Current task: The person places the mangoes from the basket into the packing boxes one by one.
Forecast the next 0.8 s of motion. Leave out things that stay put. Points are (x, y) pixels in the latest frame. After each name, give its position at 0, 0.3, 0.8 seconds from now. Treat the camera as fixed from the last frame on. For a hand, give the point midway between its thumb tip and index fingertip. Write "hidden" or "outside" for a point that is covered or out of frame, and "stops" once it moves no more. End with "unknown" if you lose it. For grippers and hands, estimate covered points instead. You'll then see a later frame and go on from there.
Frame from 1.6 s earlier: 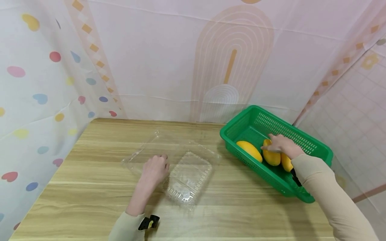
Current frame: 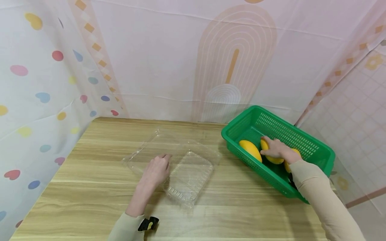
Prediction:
yellow mango: (271, 151) (272, 145) (269, 133)
right hand: (250, 144) (251, 136) (249, 123)

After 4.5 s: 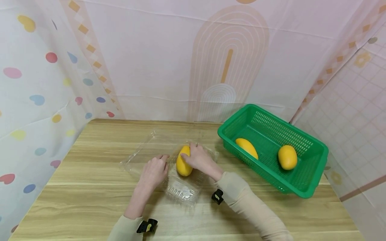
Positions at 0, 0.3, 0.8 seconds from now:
right hand: (178, 147) (180, 145) (198, 130)

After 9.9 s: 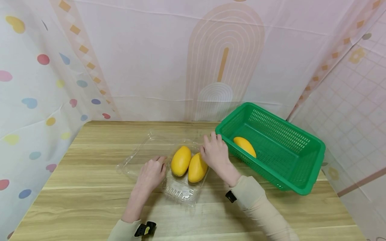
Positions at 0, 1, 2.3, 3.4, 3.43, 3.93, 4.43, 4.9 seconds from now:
yellow mango: (245, 146) hidden (243, 145) (244, 145) (244, 145) (243, 140) (241, 133) (231, 134)
right hand: (194, 141) (227, 129) (230, 139) (229, 138) (229, 138) (228, 134) (226, 128) (216, 128)

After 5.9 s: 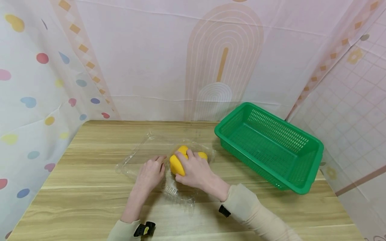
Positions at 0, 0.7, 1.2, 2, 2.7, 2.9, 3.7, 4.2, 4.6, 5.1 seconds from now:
yellow mango: (183, 168) (177, 182) (177, 183) (177, 186) stops
left hand: (156, 160) (156, 160) (157, 160) (157, 160) (157, 160) (155, 159) (122, 151) (122, 154) (117, 146) (126, 135)
right hand: (168, 163) (160, 176) (159, 178) (165, 175) (197, 162) (201, 162) stops

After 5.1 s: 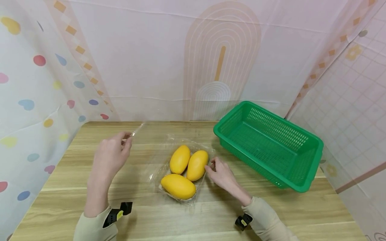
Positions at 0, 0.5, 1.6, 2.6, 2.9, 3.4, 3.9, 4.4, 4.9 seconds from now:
clear plastic clamshell box: (171, 166) (181, 167) (187, 171) stops
left hand: (124, 136) (148, 143) (171, 158) (171, 159) unknown
right hand: (199, 164) (199, 164) (205, 151) (202, 151) (203, 152) (203, 152) (202, 151) (199, 161) (191, 182)

